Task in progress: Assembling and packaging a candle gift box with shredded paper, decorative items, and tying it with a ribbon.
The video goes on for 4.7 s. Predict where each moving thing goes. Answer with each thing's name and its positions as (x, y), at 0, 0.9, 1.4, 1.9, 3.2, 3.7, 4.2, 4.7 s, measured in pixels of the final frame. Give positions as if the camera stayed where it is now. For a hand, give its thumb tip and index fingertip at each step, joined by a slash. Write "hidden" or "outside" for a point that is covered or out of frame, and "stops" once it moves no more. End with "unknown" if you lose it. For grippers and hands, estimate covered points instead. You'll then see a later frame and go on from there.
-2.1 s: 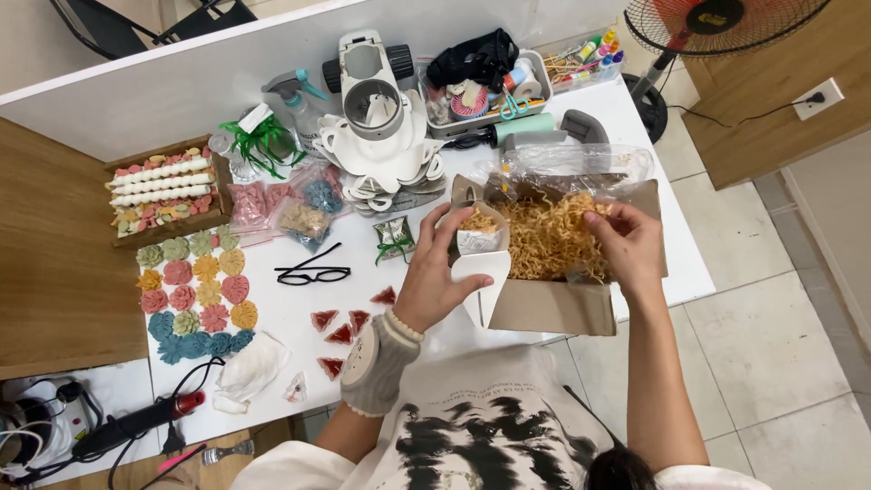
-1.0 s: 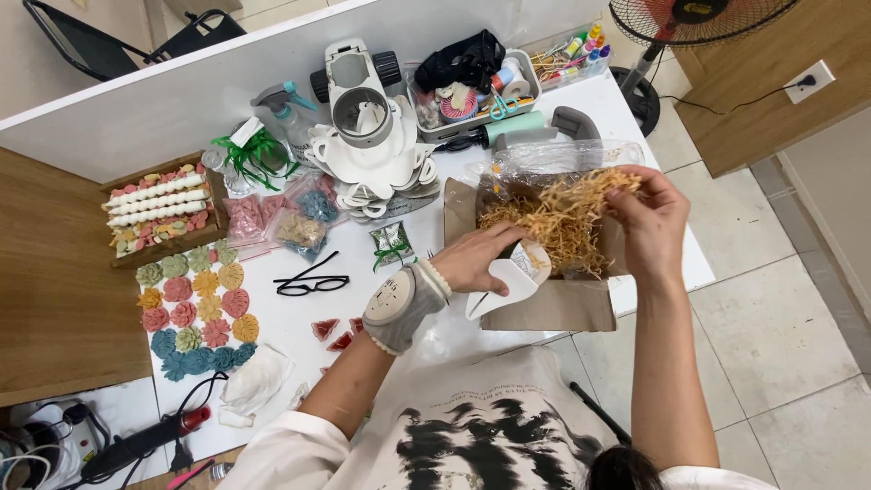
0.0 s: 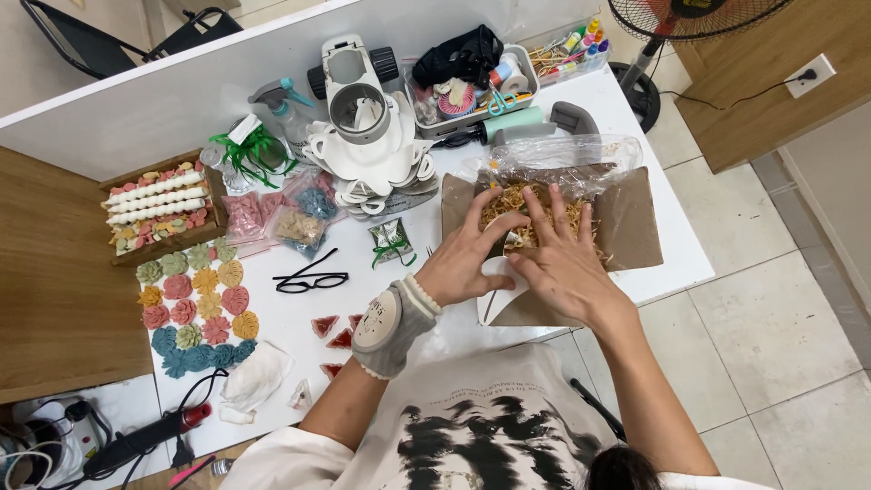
clump of shredded paper: (519, 234) (514, 226) (527, 257) hidden (523, 252) (510, 238) stops
left hand: (514, 290)/(525, 220) (520, 279)/(504, 205) (519, 298)/(538, 239) (525, 288)/(510, 212) (517, 283)/(501, 232) (510, 271)/(489, 223) (523, 292)/(512, 239) (514, 283)/(491, 228)
right hand: (512, 261)/(509, 260) (559, 269)/(557, 248) (536, 276)/(573, 173) (539, 257)/(535, 234) (554, 244)/(533, 229) (543, 260)/(550, 246) (529, 257)/(537, 200) (535, 256)/(549, 179)

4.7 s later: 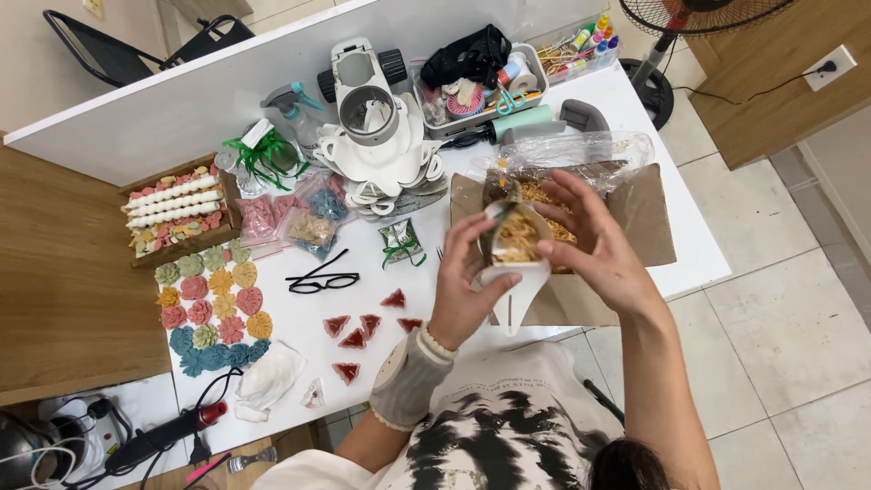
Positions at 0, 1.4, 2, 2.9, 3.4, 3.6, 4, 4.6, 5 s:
leaf-patterned paper gift box: (516, 245) (481, 261) (502, 261) (438, 215) (519, 222) (569, 244) (563, 247) (553, 251) (547, 255)
green ribbon: hidden hidden hidden (270, 164) (435, 240) (510, 251) (553, 267) (648, 234) (557, 232)
left hand: (521, 277)/(497, 223) (444, 240)/(450, 232) (372, 211)/(370, 203) (288, 188)/(279, 176) (431, 249)/(445, 241) (489, 251)/(505, 245) (542, 267)/(558, 247) (544, 226)/(546, 222) (548, 230)/(552, 222)
right hand: (541, 250)/(555, 172) (493, 292)/(499, 229) (503, 300)/(512, 216) (439, 248)/(453, 176) (513, 258)/(547, 190) (557, 272)/(600, 215) (545, 279)/(550, 211) (648, 238)/(653, 228) (565, 236)/(564, 228)

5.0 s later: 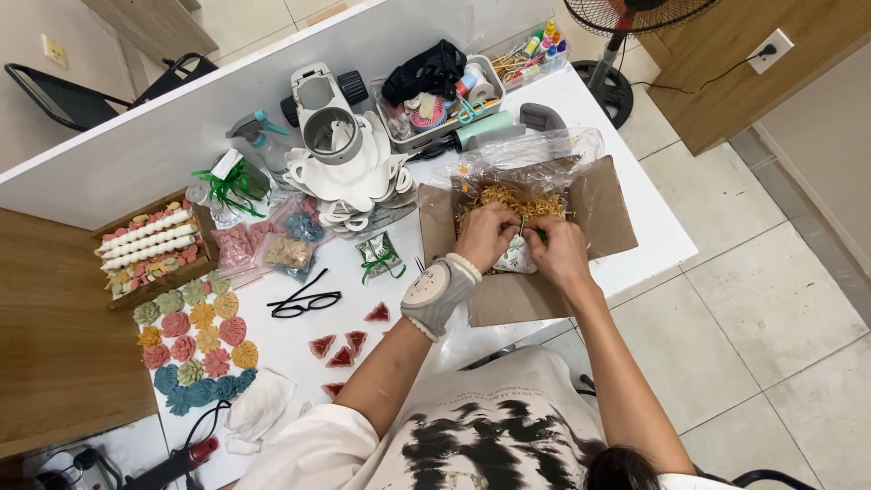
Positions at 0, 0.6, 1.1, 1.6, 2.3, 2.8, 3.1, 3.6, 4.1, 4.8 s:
green ribbon: (523, 230) (521, 223) (514, 226) (531, 258) (516, 253) (517, 247) (518, 239) stops
left hand: (514, 228)/(517, 221) (509, 226)/(510, 226) (456, 199)/(453, 204) (523, 296)/(531, 287) (507, 259)/(515, 283) (509, 257)/(519, 259) (463, 241)/(470, 239) (458, 244)/(462, 238) (517, 242)/(511, 225) (506, 243)/(499, 244)
right hand: (530, 232)/(528, 226) (531, 229)/(528, 220) (580, 240)/(579, 236) (548, 248)/(540, 256) (521, 269)/(521, 262) (530, 274)/(527, 259) (594, 269)/(605, 247) (608, 268)/(628, 250) (526, 245)/(533, 226) (536, 235)/(542, 237)

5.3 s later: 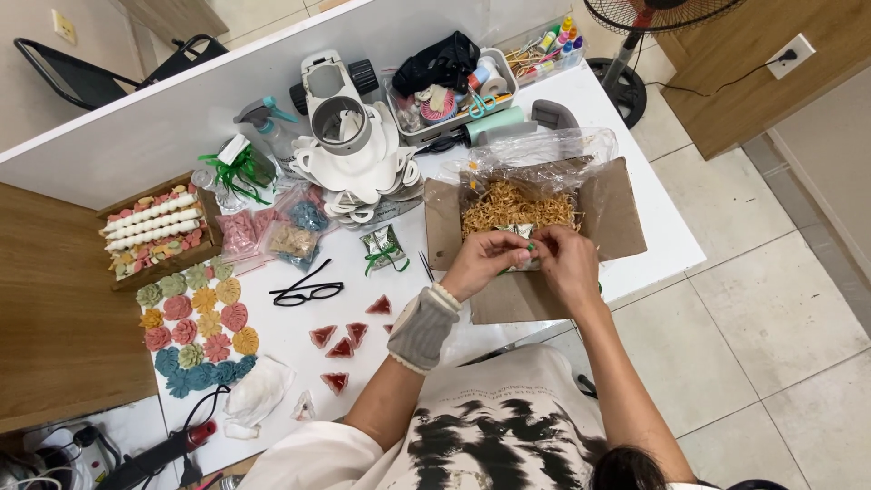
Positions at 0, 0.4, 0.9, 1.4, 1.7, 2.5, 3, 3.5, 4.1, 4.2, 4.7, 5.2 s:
green ribbon: (528, 246) (530, 248) (523, 243) (517, 244) (521, 243) (517, 247) (521, 245) (513, 249) (515, 256) (515, 257) (516, 254) (512, 266)
left hand: (524, 258)/(530, 251) (520, 252)/(528, 242) (522, 250)/(527, 246) (518, 250)/(522, 247) (510, 235)/(514, 237) (519, 252)/(518, 248) (513, 247)/(506, 249) (491, 249)/(490, 245) (497, 280)/(505, 266) (517, 317)/(527, 305) (502, 255)/(491, 247) (517, 285)/(511, 286)
right hand: (534, 242)/(536, 237) (545, 259)/(545, 235) (535, 240)/(536, 215) (530, 240)/(532, 240) (533, 238)/(534, 239) (530, 245)/(523, 234) (527, 254)/(522, 250) (538, 241)/(540, 250) (538, 242)/(541, 246) (535, 245)/(537, 250) (535, 242)/(534, 240) (516, 263)/(516, 254)

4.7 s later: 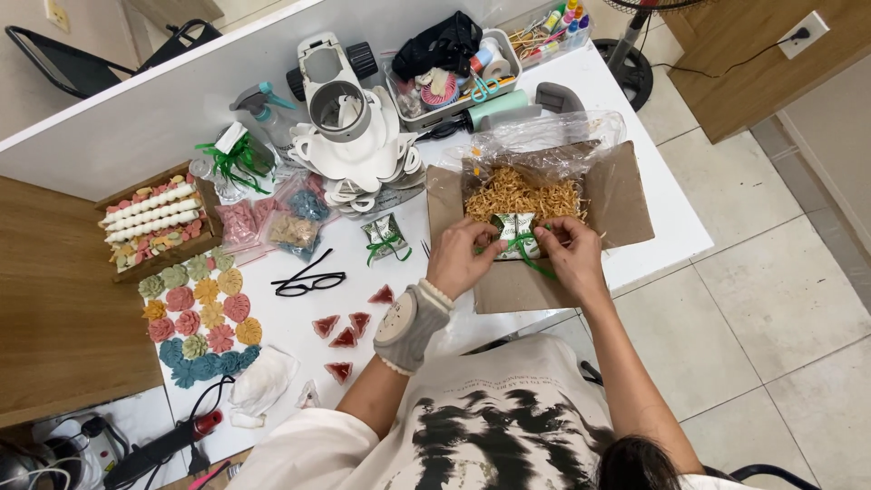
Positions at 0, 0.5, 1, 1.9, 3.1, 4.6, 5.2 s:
left hand: (505, 244)/(495, 235) (521, 273)/(514, 274) (516, 281)/(509, 286) (514, 256)/(508, 256) (504, 257)/(501, 243) (505, 242)/(503, 241) (489, 228)/(485, 227)
right hand: (539, 230)/(539, 227) (520, 251)/(520, 242) (523, 245)/(523, 241) (526, 265)/(534, 253) (531, 247)/(537, 229) (532, 246)/(531, 234) (536, 242)/(535, 232)

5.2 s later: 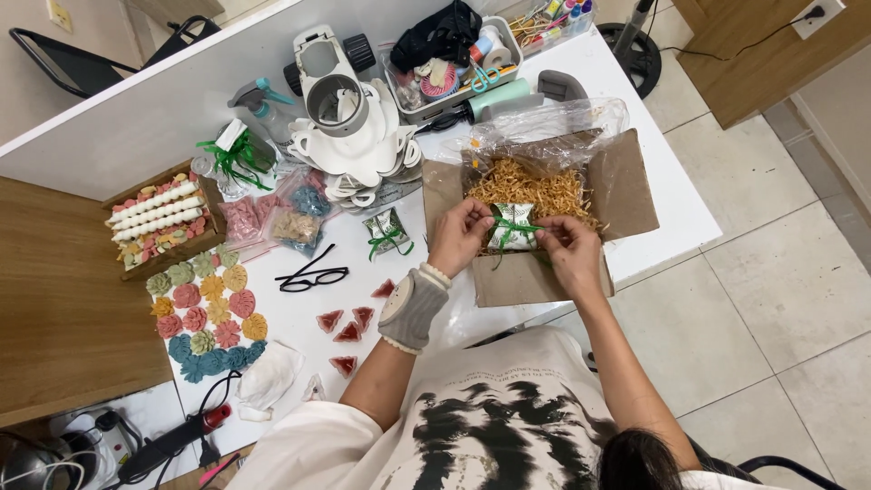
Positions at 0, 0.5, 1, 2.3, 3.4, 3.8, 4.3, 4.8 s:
leaf-patterned paper gift box: (512, 226) (515, 227) (517, 212) (277, 303) (349, 248) stops
green ribbon: (513, 227) (517, 233) (517, 219) (270, 309) (348, 252) (356, 253) stops
left hand: (491, 220)/(487, 219) (480, 238)/(489, 226) (494, 228)/(497, 225) (269, 326)/(268, 327) (331, 259)/(318, 247) (319, 211)/(317, 201) (339, 322)/(337, 315) outside
right hand: (540, 233)/(539, 222) (563, 231)/(560, 209) (559, 231)/(556, 207) (498, 243)/(488, 240) (537, 244)/(527, 239) (559, 229)/(552, 220) (485, 252)/(472, 248) (343, 362)/(335, 355)

